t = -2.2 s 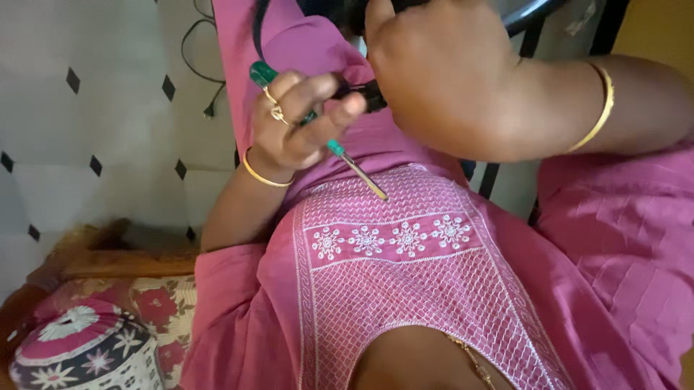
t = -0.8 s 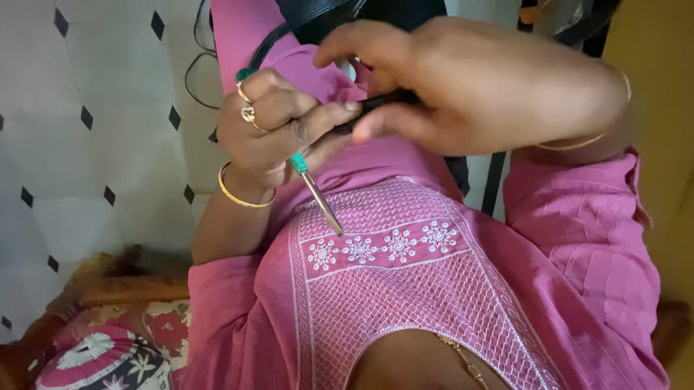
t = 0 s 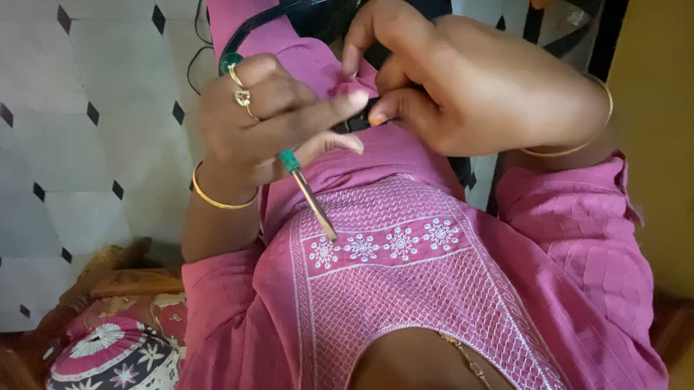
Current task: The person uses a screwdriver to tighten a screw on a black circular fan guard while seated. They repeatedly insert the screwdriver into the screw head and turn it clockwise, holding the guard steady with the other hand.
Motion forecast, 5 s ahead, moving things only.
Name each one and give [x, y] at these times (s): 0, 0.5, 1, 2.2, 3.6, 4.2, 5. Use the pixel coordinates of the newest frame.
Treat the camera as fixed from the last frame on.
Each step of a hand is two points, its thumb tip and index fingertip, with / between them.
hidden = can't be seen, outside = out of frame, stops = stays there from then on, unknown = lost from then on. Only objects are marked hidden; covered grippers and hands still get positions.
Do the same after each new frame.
green-handled screwdriver: [284, 154] [279, 148] [272, 149] [281, 160] [293, 159] [290, 146] [299, 128]
black circular fan guard ring: [358, 115] [343, 111] [340, 105] [347, 103] [353, 106] [350, 102] [345, 84]
left hand: [358, 150]/[350, 89] [344, 146]/[301, 90] [348, 130]/[307, 91] [312, 105]/[326, 83] [330, 117]/[333, 88] [338, 112]/[328, 83] [348, 94]/[329, 58]
right hand: [386, 109]/[358, 51] [379, 99]/[367, 47] [372, 91]/[372, 61] [367, 100]/[381, 65] [353, 76]/[347, 59] [347, 69]/[346, 59] [342, 44]/[347, 32]

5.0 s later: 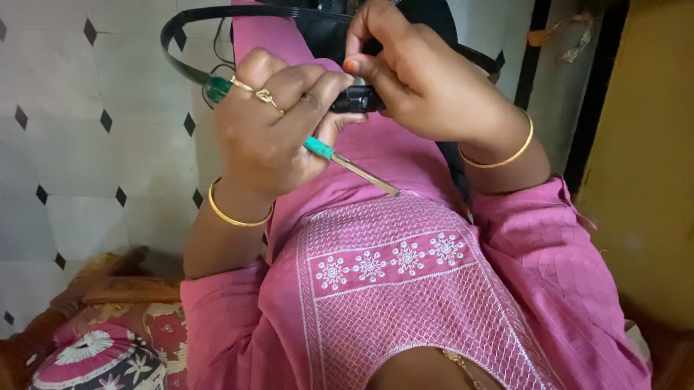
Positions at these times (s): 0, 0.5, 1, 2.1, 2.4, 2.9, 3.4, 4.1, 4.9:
green-handled screwdriver: [308, 141] [309, 139] [272, 155] [226, 122] [220, 111] [235, 124] [225, 140] [221, 164] [239, 191]
black circular fan guard ring: [354, 100] [355, 96] [316, 110] [277, 75] [263, 79] [257, 85] [256, 99] [247, 118] [254, 105]
left hand: [356, 110]/[341, 76] [346, 111]/[347, 68] [293, 116]/[303, 83] [271, 99]/[214, 69] [219, 80]/[241, 56] [267, 84]/[246, 82] [281, 113]/[249, 101] [307, 147]/[269, 129] [313, 166]/[277, 136]
right hand: [351, 62]/[357, 51] [351, 47]/[355, 42] [313, 68]/[316, 78] [302, 84]/[276, 93] [285, 88]/[262, 100] [297, 74]/[281, 94] [294, 95]/[286, 100] [283, 98]/[285, 120] [292, 112]/[279, 136]

